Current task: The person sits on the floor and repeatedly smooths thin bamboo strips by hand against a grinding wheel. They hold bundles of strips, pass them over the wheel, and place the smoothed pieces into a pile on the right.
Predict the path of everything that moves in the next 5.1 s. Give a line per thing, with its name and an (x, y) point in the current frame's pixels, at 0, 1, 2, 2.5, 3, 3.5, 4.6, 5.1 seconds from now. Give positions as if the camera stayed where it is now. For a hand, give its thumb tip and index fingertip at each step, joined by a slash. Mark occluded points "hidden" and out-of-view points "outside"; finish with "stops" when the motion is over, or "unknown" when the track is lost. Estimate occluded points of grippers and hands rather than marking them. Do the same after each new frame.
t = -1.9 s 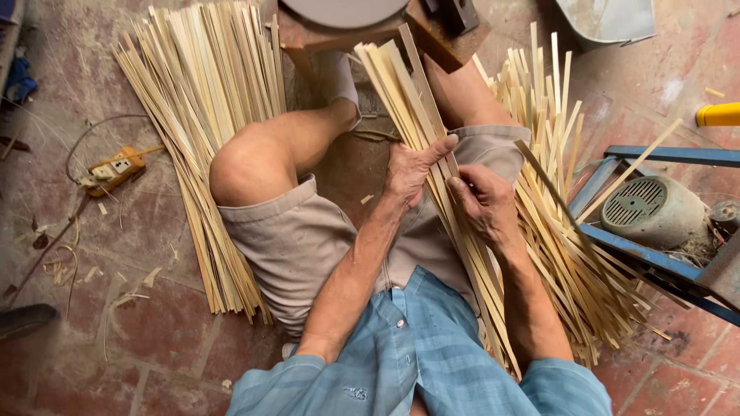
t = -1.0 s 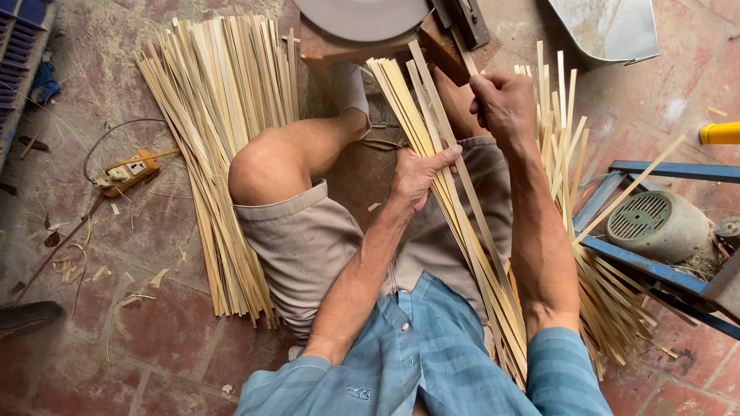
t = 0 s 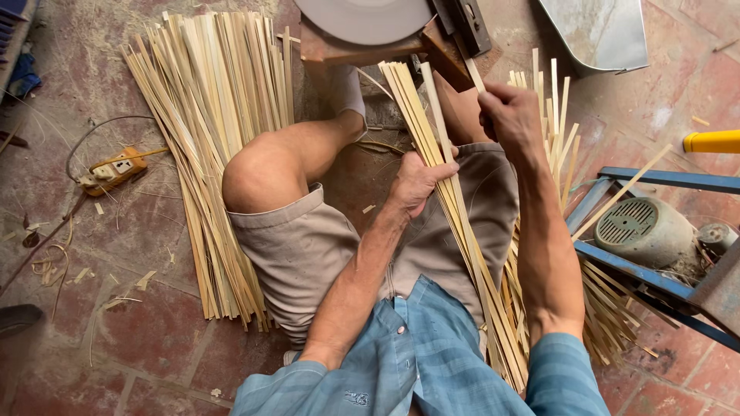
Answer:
bundle of bamboo strips: (454, 214) (446, 202) (443, 205) (445, 207) (455, 211) (449, 212) (441, 204) (447, 210)
thin bamboo strip: hidden (492, 186) (550, 196) hidden hidden hidden hidden hidden
thin bamboo strip: hidden hidden (454, 182) (500, 174) (480, 93) hidden hidden hidden
thin bamboo strip: hidden hidden hidden hidden hidden (457, 183) (523, 166) hidden
thin bamboo strip: hidden hidden hidden hidden hidden hidden (455, 187) (487, 182)
left hand: (458, 165)/(454, 155) (447, 148)/(445, 146) (448, 150)/(442, 147) (449, 151)/(447, 148) (457, 163)/(455, 157) (453, 154)/(451, 151) (447, 146)/(443, 146) (447, 151)/(447, 151)
right hand: (482, 98)/(474, 100) (485, 187)/(480, 181) (539, 179)/(538, 173) (501, 170)/(495, 167) (477, 88)/(472, 94) (500, 190)/(503, 175) (522, 153)/(517, 158) (481, 178)/(473, 178)

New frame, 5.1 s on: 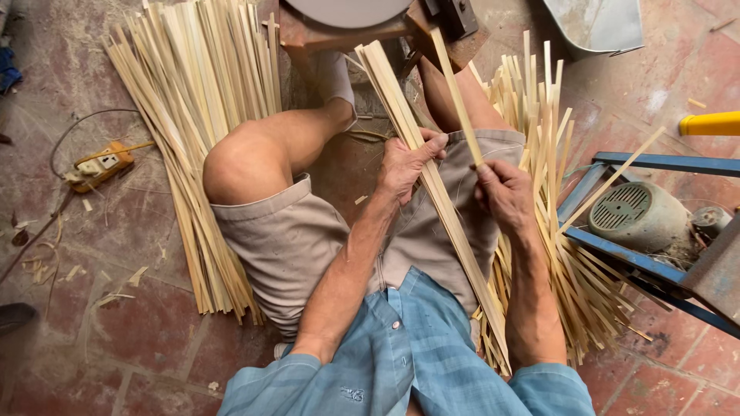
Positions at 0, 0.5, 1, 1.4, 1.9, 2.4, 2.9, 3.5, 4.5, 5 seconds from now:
thin bamboo strip: (482, 173) (468, 78) (535, 196) hidden hidden hidden hidden hidden hidden hidden
thin bamboo strip: hidden hidden (452, 177) (494, 174) (470, 86) hidden hidden hidden hidden hidden
thin bamboo strip: hidden hidden hidden hidden hidden (454, 175) (500, 159) (470, 89) hidden hidden
thin bamboo strip: hidden hidden hidden hidden hidden hidden hidden (448, 182) (469, 80) (505, 185)
left hand: (442, 142)/(441, 141) (445, 150)/(443, 141) (444, 143)/(440, 139) (441, 141)/(441, 139) (447, 146)/(444, 143) (445, 140)/(442, 140) (430, 130)/(431, 138) (441, 140)/(440, 141) (446, 141)/(447, 143) (443, 138)/(447, 127)
right hand: (476, 169)/(468, 170) (464, 65)/(460, 82) (528, 172)/(534, 161) (491, 172)/(485, 172) (468, 77)/(461, 81) (535, 184)/(541, 176) (497, 150)/(491, 147) (473, 92)/(469, 103) (470, 75)/(465, 80) (502, 184)/(495, 177)

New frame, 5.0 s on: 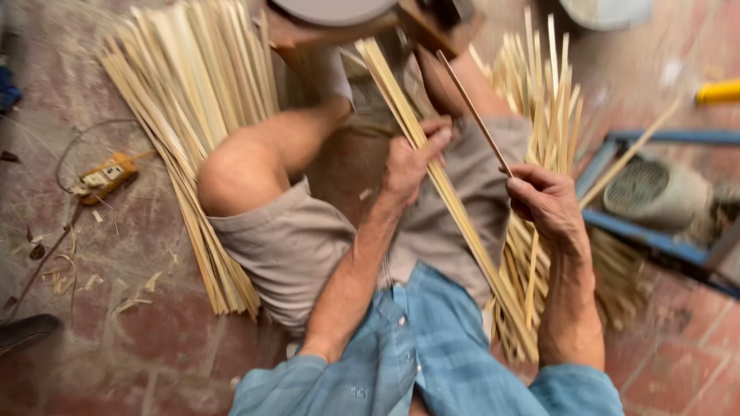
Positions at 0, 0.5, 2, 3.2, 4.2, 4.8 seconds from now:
bundle of bamboo strips: (449, 196) (453, 182) (447, 202) (443, 202) (442, 199) (449, 197)
thin bamboo strip: (513, 179) (513, 226) (485, 105) hidden hidden hidden
thin bamboo strip: hidden hidden hidden hidden (458, 182) (461, 72)
left hand: (445, 135)/(448, 124) (459, 143)/(462, 133) (449, 158)/(442, 137) (438, 141)/(439, 137) (453, 152)/(450, 148) (448, 148)/(438, 139)
right hand: (510, 178)/(502, 170) (514, 229)/(505, 221) (485, 100)/(477, 97) (489, 155)/(482, 157) (484, 191)/(484, 182) (458, 71)/(455, 77)

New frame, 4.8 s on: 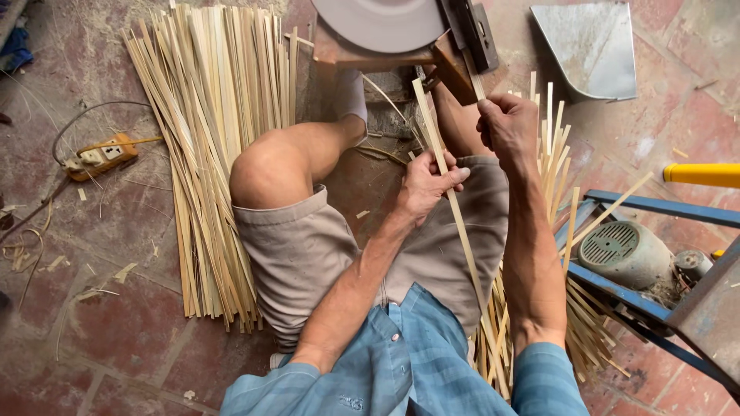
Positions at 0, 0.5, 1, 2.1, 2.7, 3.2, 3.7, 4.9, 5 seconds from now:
thick bundle of bamboo strips: hidden hidden hidden hidden (230, 230) (214, 235) (151, 246) (423, 174) (445, 201)
thin bamboo strip: (484, 106) (523, 177) hidden hidden hidden hidden hidden hidden hidden
thin bamboo strip: hidden hidden (494, 193) (494, 129) hidden hidden hidden hidden hidden
left hand: (463, 172)/(454, 163) (460, 167)/(461, 170) (469, 186)/(466, 164) (209, 202)/(173, 209) (223, 206)/(190, 195) (216, 221)/(198, 211) (113, 308)/(91, 232) (353, 141)/(361, 118) (349, 107)/(361, 80)
right hand: (483, 105)/(477, 110) (523, 174)/(516, 179) (492, 191)/(485, 187) (489, 128)/(491, 149) (512, 237)/(516, 231) (534, 228)/(530, 222) (336, 288)/(312, 162) (427, 239)/(421, 198) (469, 280)/(453, 248)

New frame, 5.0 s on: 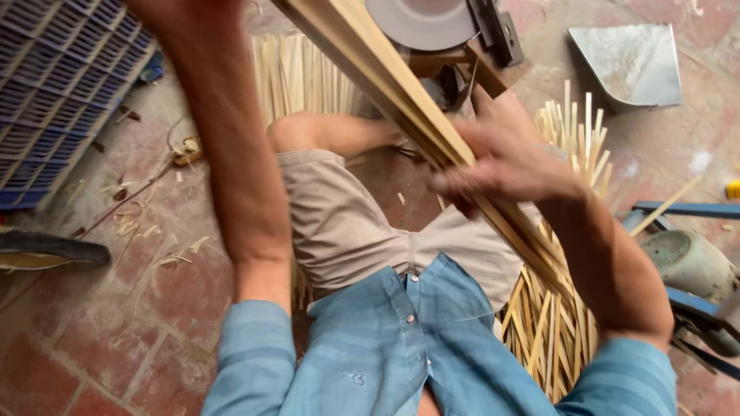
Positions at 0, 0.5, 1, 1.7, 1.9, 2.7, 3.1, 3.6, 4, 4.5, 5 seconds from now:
thick bundle of bamboo strips: (430, 127) (460, 167) (458, 169) (456, 166) (457, 167) (459, 169) (460, 168) (462, 175) (454, 179) (463, 172) (468, 174)
thin bamboo strip: hidden (484, 172) (545, 169) (515, 94) (525, 112) hidden hidden hidden hidden hidden hidden
thin bamboo strip: hidden hidden (486, 173) (477, 162) (478, 161) (518, 121) (502, 78) (567, 159) hidden hidden hidden
thin bamboo strip: hidden hidden hidden hidden hidden hidden hidden hidden (524, 163) (499, 75) hidden
left hand: (332, 2)/outside (459, 108)/(453, 99) (455, 116)/(448, 107) (460, 118)/(454, 110) (462, 118)/(457, 110) (465, 120)/(461, 119) (466, 123)/(464, 114) (471, 123)/(463, 116) (461, 118)/(457, 114) (476, 131)/(471, 123) (482, 136)/(475, 128)
right hand: (444, 185)/(436, 167) (485, 172)/(480, 169) (544, 165)/(537, 164) (513, 86)/(511, 73) (529, 115)/(525, 106) (520, 115)/(513, 119) (502, 71)/(496, 77) (556, 155)/(564, 146) (523, 158)/(517, 160) (498, 67)/(493, 77) (549, 162)/(553, 156)

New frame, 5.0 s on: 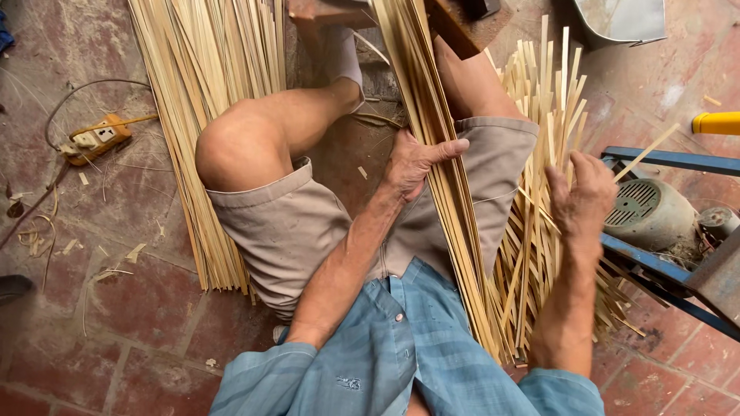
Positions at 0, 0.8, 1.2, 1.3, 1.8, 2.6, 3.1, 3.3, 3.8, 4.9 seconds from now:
thin bamboo strip: hidden (504, 161) (519, 175) (515, 167) (497, 89) hidden hidden hidden hidden hidden
thin bamboo strip: hidden hidden hidden hidden hidden (466, 165) (510, 108) (489, 65) (562, 168) hidden
left hand: (462, 143)/(454, 129) (459, 138)/(453, 127) (455, 139)/(445, 123) (455, 137)/(446, 123) (453, 135)/(443, 122) (454, 136)/(446, 124) (453, 130)/(451, 123) (458, 140)/(453, 124) stops
right hand: (537, 159)/(541, 151) (499, 160)/(497, 155) (519, 171)/(517, 174) (517, 164)/(513, 166) (498, 84)/(489, 90) (494, 167)/(497, 155) (509, 103)/(501, 94) (490, 60)/(484, 71) (557, 152)/(552, 151) (487, 48)/(478, 56)

